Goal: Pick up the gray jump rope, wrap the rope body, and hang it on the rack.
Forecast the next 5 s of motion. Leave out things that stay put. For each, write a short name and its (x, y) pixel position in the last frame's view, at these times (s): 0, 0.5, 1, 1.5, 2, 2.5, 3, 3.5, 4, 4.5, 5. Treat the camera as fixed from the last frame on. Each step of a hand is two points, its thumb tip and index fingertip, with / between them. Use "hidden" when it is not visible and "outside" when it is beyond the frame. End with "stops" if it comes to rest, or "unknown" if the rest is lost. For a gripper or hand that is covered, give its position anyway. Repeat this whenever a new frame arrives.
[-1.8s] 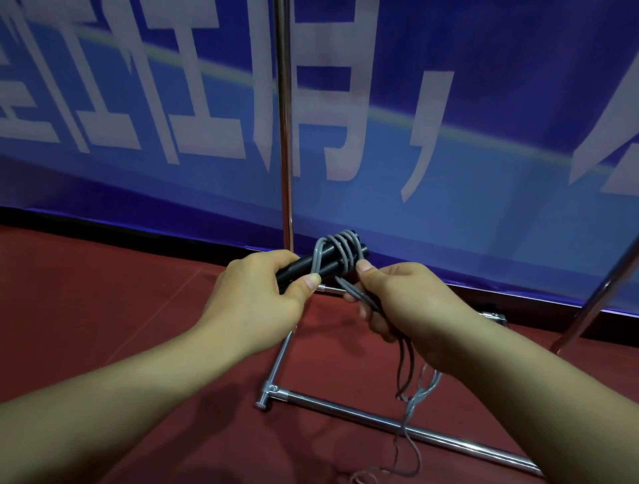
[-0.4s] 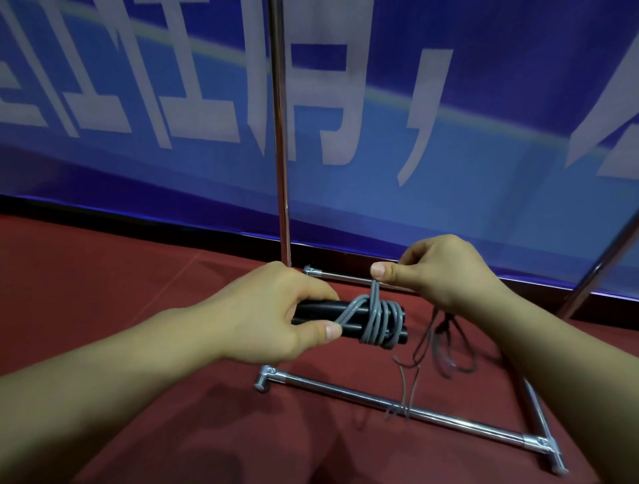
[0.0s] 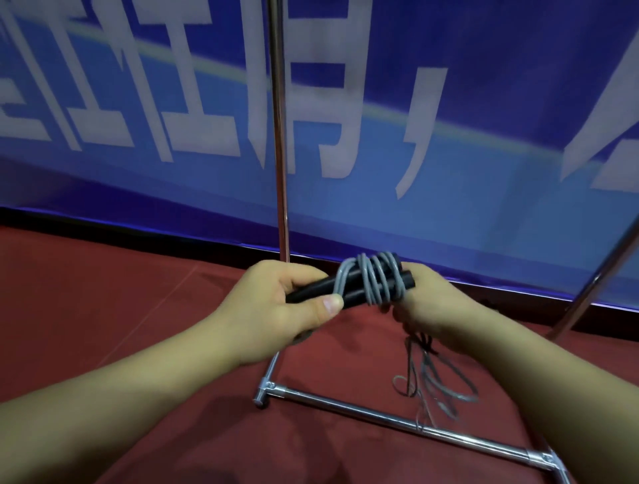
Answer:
gray jump rope with black handles: (359, 283) (306, 247) (298, 259) (306, 290) (342, 340) (358, 344) (347, 263) (315, 259) (297, 256) (283, 255) (266, 256)
left hand: (336, 300)/(319, 314) (296, 261)/(287, 286) (287, 270)/(275, 293) (296, 296)/(281, 307) (327, 345)/(311, 346) (333, 352)/(318, 357) (330, 277)/(319, 303) (304, 272)/(300, 294) (288, 266)/(282, 288) (274, 263)/(266, 282) (259, 265)/(252, 280)
right hand: (355, 291)/(372, 302) (328, 307)/(322, 305) (333, 315)/(324, 322) (332, 316)/(335, 330) (341, 293)/(355, 307) (357, 290)/(367, 299) (347, 276)/(356, 299) (332, 301)/(331, 317) (334, 309)/(332, 313) (348, 305)/(349, 302) (343, 338)/(361, 339)

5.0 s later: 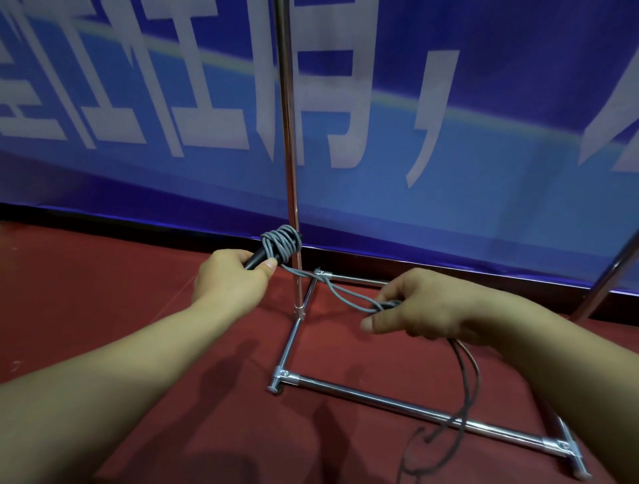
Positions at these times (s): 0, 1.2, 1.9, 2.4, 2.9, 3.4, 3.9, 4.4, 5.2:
gray jump rope with black handles: (278, 247) (290, 291) (293, 288) (319, 341) (381, 360) (415, 323) (342, 225) (312, 259) (333, 307)
left hand: (271, 255)/(264, 271) (278, 298)/(265, 306) (282, 293)/(270, 295) (303, 342)/(292, 338) (356, 363)/(354, 362) (386, 340)/(383, 340) (331, 244)/(334, 257) (299, 269)/(295, 275) (319, 312)/(311, 307)
right hand: (355, 325)/(373, 327) (344, 281)/(393, 304) (360, 320)/(370, 328) (354, 270)/(384, 298) (392, 245)/(401, 268) (390, 250)/(400, 276) (356, 271)/(368, 296) (337, 304)/(355, 324) (358, 265)/(364, 272)

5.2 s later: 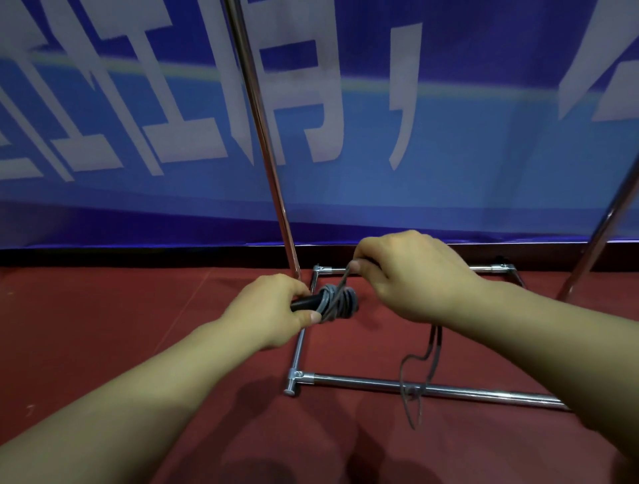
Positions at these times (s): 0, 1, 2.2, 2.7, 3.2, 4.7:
gray jump rope with black handles: (332, 302) (381, 246) (321, 319) (368, 341) (404, 279) (355, 330)
left hand: (320, 310)/(312, 306) (352, 277)/(358, 283) (303, 337)/(302, 338) (345, 350)/(340, 347) (376, 306)/(373, 313) (332, 345)/(331, 333)
right hand: (350, 257)/(358, 263) (388, 272)/(388, 277) (330, 320)/(349, 327) (348, 291)/(355, 294) (376, 278)/(389, 279) (336, 296)/(342, 297)

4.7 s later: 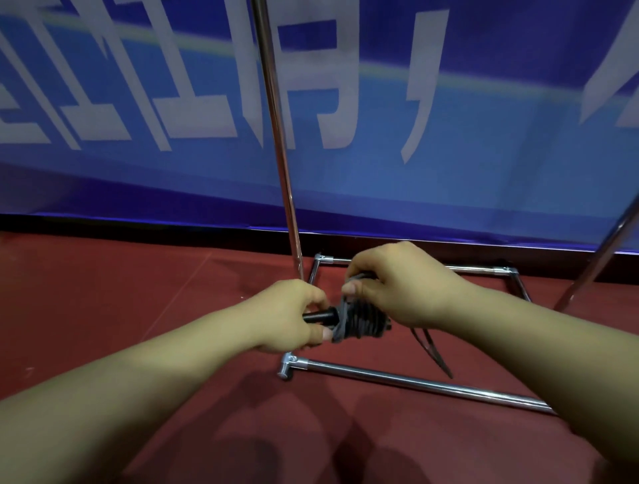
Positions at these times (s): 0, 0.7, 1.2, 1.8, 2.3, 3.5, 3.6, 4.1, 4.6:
gray jump rope with black handles: (354, 318) (412, 315) (357, 226) (318, 251) (332, 303) (387, 222) (357, 216) (330, 235) (335, 259)
left hand: (331, 331)/(330, 319) (380, 332)/(372, 327) (346, 260)/(334, 261) (310, 276)/(298, 276) (322, 311)/(322, 305) (365, 262)/(368, 256) (347, 253)/(352, 252) (329, 264)/(328, 267) (324, 288)/(317, 282)
right hand: (339, 283)/(345, 285) (381, 263)/(400, 269) (349, 268)/(362, 294) (327, 286)/(357, 305) (339, 289)/(342, 302) (372, 255)/(372, 260) (358, 254)/(357, 267) (332, 266)/(342, 282) (333, 290)/(352, 296)

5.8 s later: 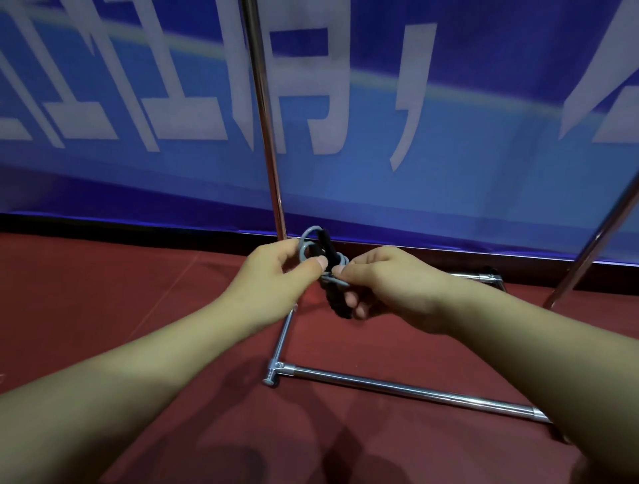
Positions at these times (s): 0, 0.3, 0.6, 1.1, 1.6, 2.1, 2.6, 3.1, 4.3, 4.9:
gray jump rope with black handles: (329, 271) (325, 255) (309, 264) (309, 271) (322, 264) (328, 266) (319, 266) (322, 269) (323, 265) (329, 246)
left hand: (327, 259)/(332, 257) (322, 240)/(335, 253) (312, 219)/(326, 248) (315, 234)/(310, 264) (321, 228)/(318, 257) (322, 231)/(320, 260) (312, 222)/(309, 253) (319, 212)/(324, 243) (329, 218)/(336, 214) (328, 190)/(337, 201)
right hand: (333, 271)/(338, 291) (322, 257)/(325, 275) (314, 250)/(315, 269) (324, 251)/(333, 273) (336, 223)/(346, 251) (333, 214)/(341, 230) (334, 232)/(335, 231) (331, 212)/(357, 207) (336, 221)/(325, 238) (350, 181)/(307, 220)

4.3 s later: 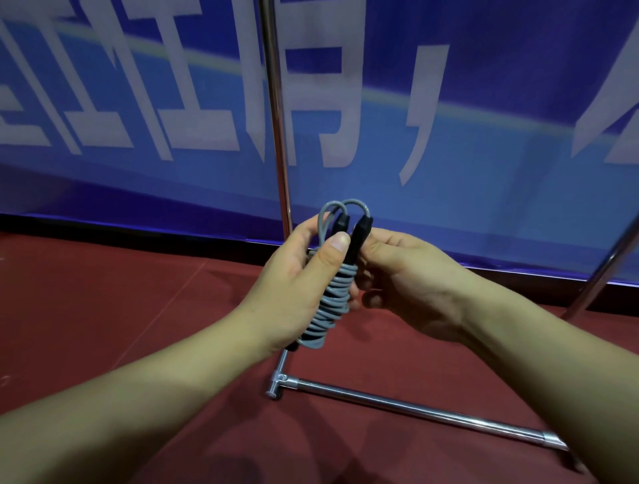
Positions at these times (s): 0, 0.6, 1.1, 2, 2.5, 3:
gray jump rope with black handles: (334, 282) (342, 265) (349, 231) outside outside outside
left hand: (343, 237)/(348, 232) (343, 211)/(351, 219) (355, 195)/(342, 200) outside outside outside
right hand: (349, 239)/(337, 256) (365, 202)/(321, 238) (357, 181)/(337, 227) outside outside outside

